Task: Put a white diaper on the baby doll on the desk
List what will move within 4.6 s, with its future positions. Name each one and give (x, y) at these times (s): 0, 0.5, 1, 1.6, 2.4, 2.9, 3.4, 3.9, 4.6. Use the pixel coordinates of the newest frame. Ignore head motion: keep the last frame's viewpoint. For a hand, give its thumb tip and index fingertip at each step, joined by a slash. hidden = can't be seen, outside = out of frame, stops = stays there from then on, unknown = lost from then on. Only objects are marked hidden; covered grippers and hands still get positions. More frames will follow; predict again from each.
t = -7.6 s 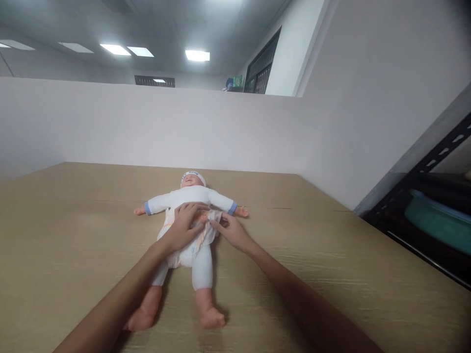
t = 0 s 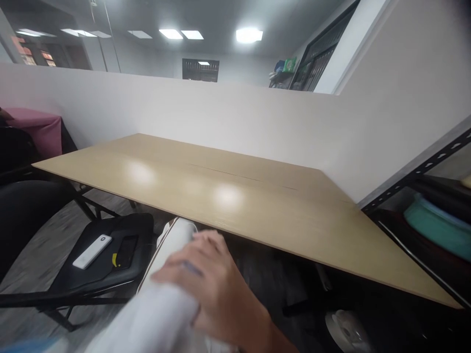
baby doll in white outfit: (151, 324) (154, 321) (151, 322) (147, 323) (145, 322) (144, 322) (145, 321) (144, 321) (143, 329)
white diaper with orange print: hidden (186, 330) (180, 342) (177, 342) (175, 342) (175, 339) (182, 327) (185, 323) (184, 323)
right hand: (172, 283)/(150, 281) (170, 265)/(165, 246) (216, 329)/(211, 321) (192, 320)/(191, 302) (176, 308)/(178, 312) (180, 312)/(180, 307) outside unknown

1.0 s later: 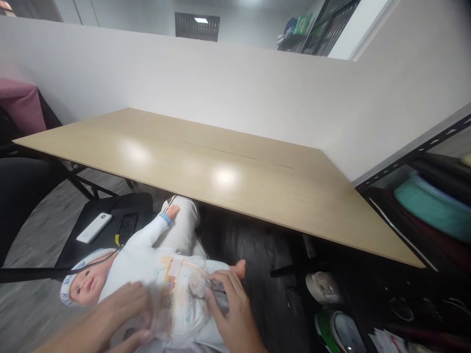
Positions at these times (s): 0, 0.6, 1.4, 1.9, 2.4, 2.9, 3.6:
white diaper with orange print: (183, 299) (180, 300) (178, 300) (177, 298) (183, 289) (186, 286) (186, 286)
right hand: (214, 289)/(209, 283) (192, 282)/(192, 269) (177, 274)/(180, 277) (181, 276)/(181, 273) (173, 317)/(175, 312) unknown

